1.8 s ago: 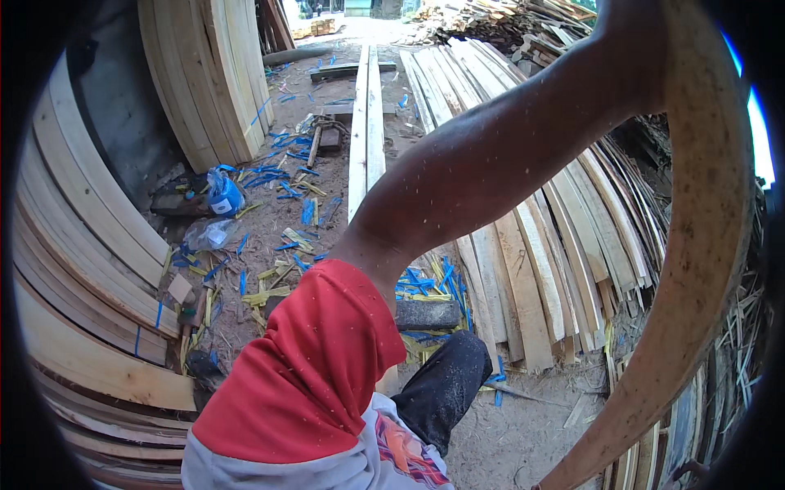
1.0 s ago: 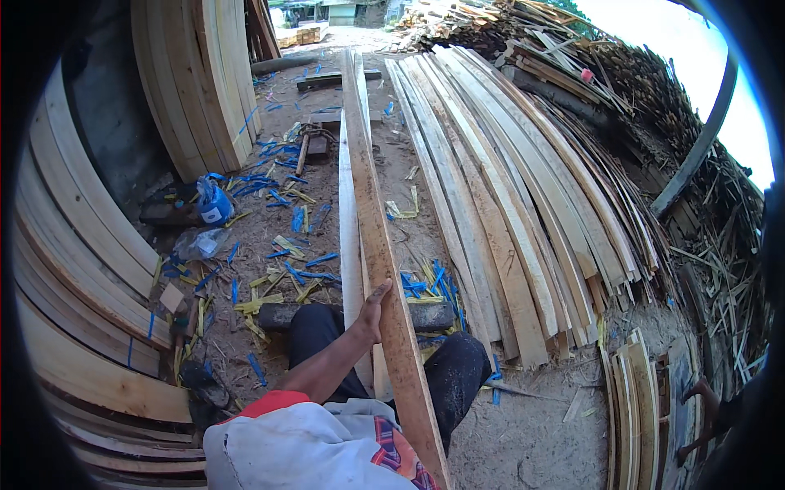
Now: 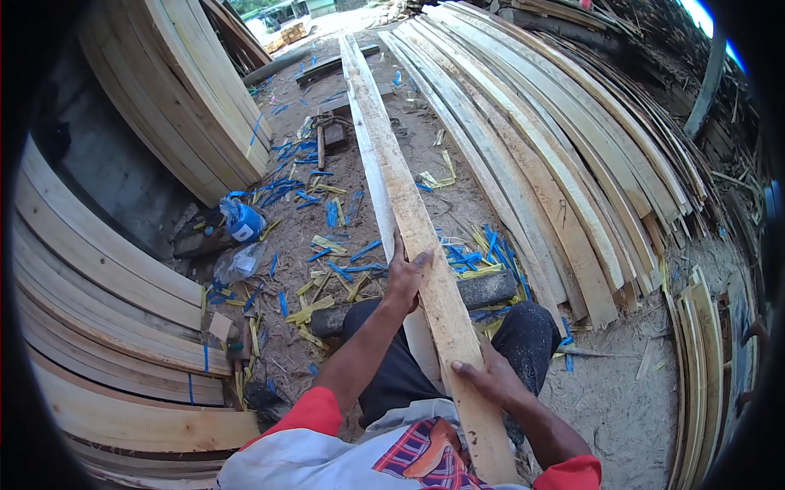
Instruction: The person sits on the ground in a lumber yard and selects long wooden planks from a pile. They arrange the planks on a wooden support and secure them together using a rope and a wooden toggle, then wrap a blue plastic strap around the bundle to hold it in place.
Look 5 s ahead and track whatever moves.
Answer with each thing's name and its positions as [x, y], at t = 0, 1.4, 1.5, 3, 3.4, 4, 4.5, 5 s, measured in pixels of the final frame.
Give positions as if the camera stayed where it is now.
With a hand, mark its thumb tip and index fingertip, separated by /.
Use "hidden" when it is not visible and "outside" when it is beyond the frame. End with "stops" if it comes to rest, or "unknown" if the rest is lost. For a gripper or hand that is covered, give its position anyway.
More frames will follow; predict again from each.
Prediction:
long tan wooden plank: [405, 202] [379, 238] [384, 242] [370, 238] [377, 200] [348, 75] stops
left hand: [432, 252]/[401, 230] [418, 289]/[395, 279] [421, 295]/[398, 283] [423, 319]/[385, 302] [423, 268]/[387, 244] [396, 164]/[367, 148] [402, 177]/[377, 163] [371, 134]/[354, 136]
right hand: [457, 363]/[471, 334] [468, 384]/[459, 383] [469, 385]/[460, 383] [457, 384]/[484, 380] [414, 374]/[438, 348] [422, 391]/[445, 365] [362, 136]/[369, 120] [356, 141]/[361, 123]

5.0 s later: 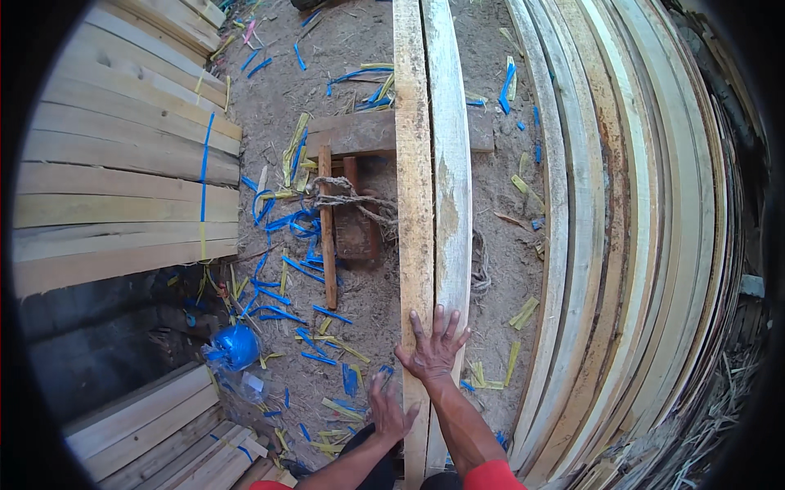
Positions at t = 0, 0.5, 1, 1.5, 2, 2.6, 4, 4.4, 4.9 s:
knotted rope loop: [362, 203] [362, 203] [325, 209] [343, 192] [342, 204] [353, 216] [394, 217] [424, 213] [399, 221]
wooden toggle stick: [328, 229] [328, 229] [328, 229] [328, 229] [328, 229] [328, 229] [332, 231] [330, 242] [425, 229]
left hand: [425, 401]/[395, 375] [449, 186]/[409, 133] [451, 188]/[408, 137] [405, 162]/[376, 151] [264, 218]/[263, 214] [283, 243]/[296, 239] [358, 226]/[343, 225] [343, 280]/[337, 274] [391, 303]/[387, 292]
right hand: [397, 348]/[411, 314] [390, 363]/[404, 332] [460, 285]/[459, 278] [505, 219]/[510, 216] [571, 197]/[569, 200] [504, 233]/[508, 223] [446, 252]/[439, 219] [429, 219]/[425, 205] [411, 229]/[405, 197]

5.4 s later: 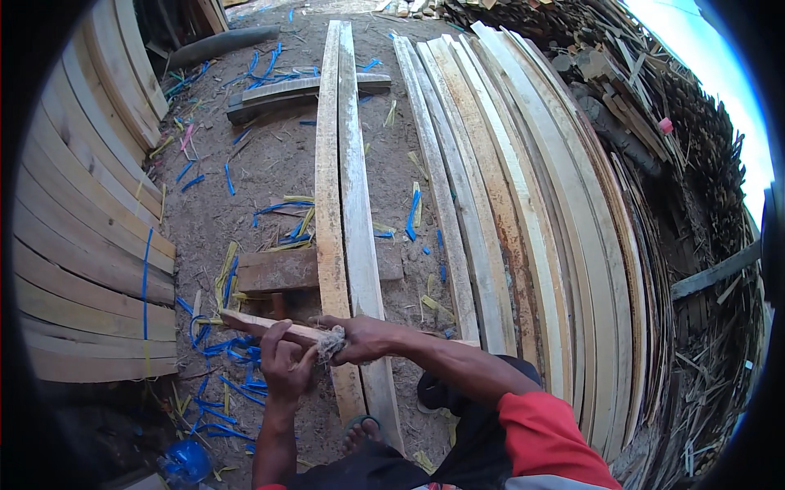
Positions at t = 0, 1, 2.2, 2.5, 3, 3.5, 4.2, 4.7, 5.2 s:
knotted rope loop: [330, 345] [326, 371] [344, 360] [335, 354] [326, 336] [352, 363] [352, 367] [352, 356] [317, 384]
wooden toggle stick: [321, 337] [359, 319] [316, 339] [320, 343] [323, 346] [327, 338] [337, 331] [332, 332] [309, 391]
left hand: [321, 350]/[298, 337] [331, 368]/[328, 353] [362, 417]/[347, 397] [317, 406]/[310, 385] [311, 364]/[303, 364] [371, 420]/[346, 394] [354, 416]/[339, 410] [330, 392]/[334, 391] [389, 330]/[378, 294]
right hand: [338, 364]/[322, 321] [368, 362]/[359, 329] [354, 447]/[361, 431] [323, 317]/[334, 291] [399, 387]/[400, 383] [374, 444]/[377, 434] [327, 294]/[336, 288] [347, 225]/[343, 235] [382, 321]/[386, 319]

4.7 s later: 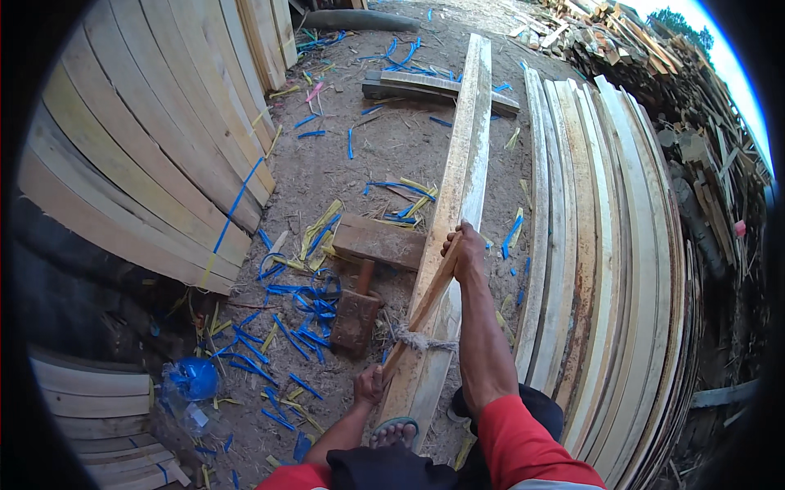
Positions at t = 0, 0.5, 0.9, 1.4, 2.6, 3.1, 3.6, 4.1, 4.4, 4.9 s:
knotted rope loop: [420, 341] [387, 352] [398, 343] [435, 338] [458, 360] [454, 363] [454, 356] [461, 361] [452, 356] [449, 355]
wooden toggle stick: [423, 309] [411, 348] [417, 347] [427, 348] [444, 345] [406, 383] [409, 382] [420, 386] [413, 383] [413, 382]
wooden mallet: [356, 318] [356, 318] [356, 318] [360, 331] [517, 208] [577, 421] [440, 374] [472, 362] [521, 354] [454, 312]
left hand: [380, 368]/[381, 369] [499, 314]/[488, 285] [515, 318]/[505, 317] [525, 299]/[517, 295] [426, 322]/[435, 344] [372, 392]/[383, 395] [373, 413]/[380, 414] [387, 417]/[390, 414] stops
right hand: [465, 222]/[457, 230] [487, 308]/[487, 309] [385, 254]/[385, 248] [379, 308]/[391, 296] [467, 278]/[470, 274] [561, 440]/[557, 436] [434, 414]/[435, 415] [473, 391]/[470, 395] [502, 395]/[501, 392] [451, 354]/[451, 356]

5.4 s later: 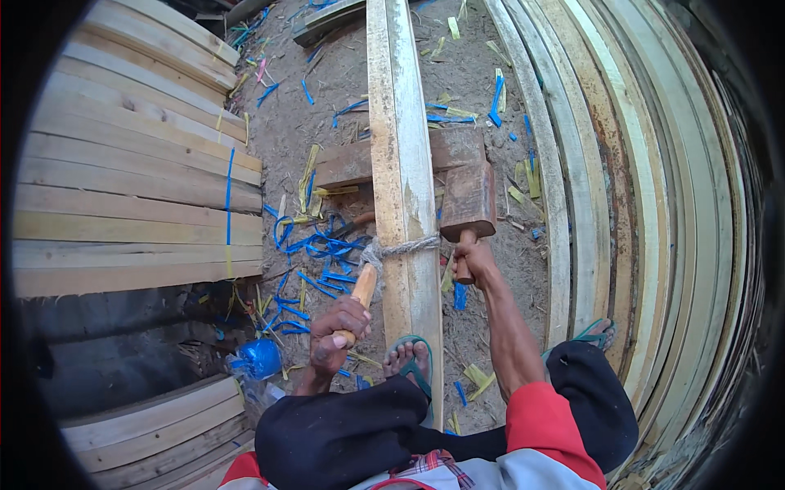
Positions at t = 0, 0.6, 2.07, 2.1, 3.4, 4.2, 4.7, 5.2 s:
knotted rope loop: [399, 249] [331, 275] [412, 262] [414, 264] [414, 245] [419, 233] [416, 240] [411, 252]
wooden toggle stick: [362, 292] [344, 290] [392, 266] [395, 267] [411, 275] [410, 241] [405, 237] [400, 229]
wooden mallet: [467, 205] [445, 186] [508, 209] stops
left hand: [348, 338]/[365, 335] [370, 342]/[385, 335] [378, 246]/[384, 244] [388, 269]/[388, 263] [406, 324]/[404, 312] [411, 300]/[407, 311] [405, 293]/[411, 308] [404, 302]/[412, 314]
right hand: [457, 247]/[459, 249] [451, 234]/[460, 217] [420, 354]/[441, 352] [419, 357]/[439, 354] [385, 190]/[395, 181] [402, 165]/[405, 161] [388, 164]/[395, 156] [375, 134]/[382, 143]

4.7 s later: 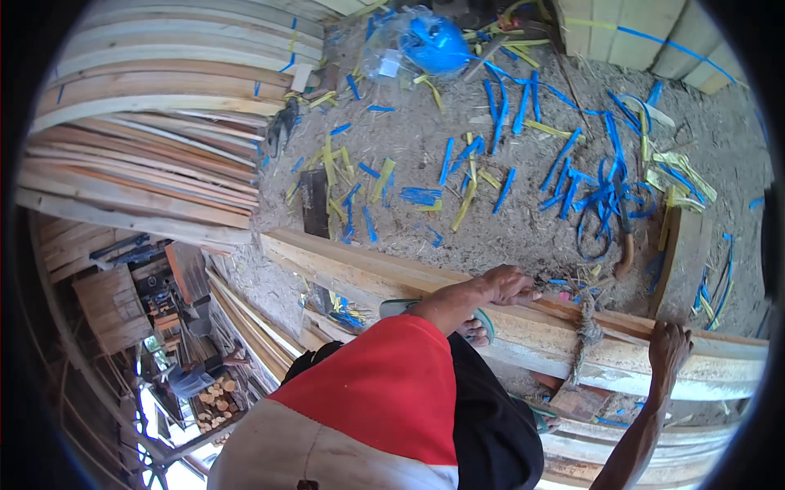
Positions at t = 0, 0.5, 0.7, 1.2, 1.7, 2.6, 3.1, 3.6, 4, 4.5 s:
knotted rope loop: [587, 333] [578, 330] [586, 326] [575, 345] [585, 357] [582, 333] [558, 406] [568, 398] [575, 391] [576, 386]
wooden toggle stick: [595, 318] [603, 321] [617, 315] [627, 325] [631, 344] [614, 327] [613, 340] [612, 356] stops
left hand: [538, 301]/[521, 293] [529, 292]/[514, 288] [546, 280]/[535, 278] [687, 346]/[679, 340] [681, 366]/[684, 349] [692, 344]/[684, 343] [655, 346]/[639, 368] [657, 364]/[631, 362] [658, 358]/[638, 354] [666, 353]/[643, 355]
right hand: [665, 326]/[668, 333] [694, 330]/[683, 338] [702, 342]/[691, 341] [692, 321]/[678, 312] [697, 338]/[681, 328] [697, 326]/[687, 314] [647, 366]/[636, 339] outside outside [549, 389]/[544, 392]

